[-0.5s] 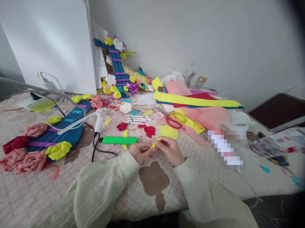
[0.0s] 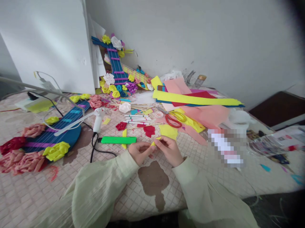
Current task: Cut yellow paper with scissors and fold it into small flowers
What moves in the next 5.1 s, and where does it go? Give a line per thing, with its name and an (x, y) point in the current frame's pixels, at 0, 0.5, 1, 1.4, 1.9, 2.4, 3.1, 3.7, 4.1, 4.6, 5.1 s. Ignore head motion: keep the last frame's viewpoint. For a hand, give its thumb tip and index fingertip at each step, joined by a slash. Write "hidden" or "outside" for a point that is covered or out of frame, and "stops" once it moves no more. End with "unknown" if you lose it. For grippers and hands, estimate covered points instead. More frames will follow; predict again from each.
small folded yellow paper strip: (154, 143) (154, 143) (154, 143) (155, 144) (155, 143) (154, 141) (144, 137) (136, 138) (133, 140) (133, 144) (132, 144)
long flat green tool: (119, 140) (119, 140) (119, 140) (119, 140) (119, 140) (119, 140) (124, 141) (124, 135) (123, 132) (128, 136) (128, 138)
left hand: (155, 147)/(155, 149) (155, 148)/(155, 148) (156, 150)/(157, 151) (157, 149)/(156, 152) (157, 150)/(156, 156) (156, 148)/(155, 154) (131, 143)/(133, 133) (128, 138)/(131, 131) (129, 136)/(131, 127) (132, 139)/(135, 132) (128, 141)/(134, 134)
right hand: (156, 141)/(155, 145) (155, 142)/(154, 146) (155, 141)/(155, 147) (156, 140)/(158, 148) (155, 143)/(154, 148) (155, 143)/(155, 150) (142, 137)/(146, 141) (136, 138)/(138, 142) (133, 140)/(137, 144) (133, 143)/(136, 139) (134, 144)/(137, 134)

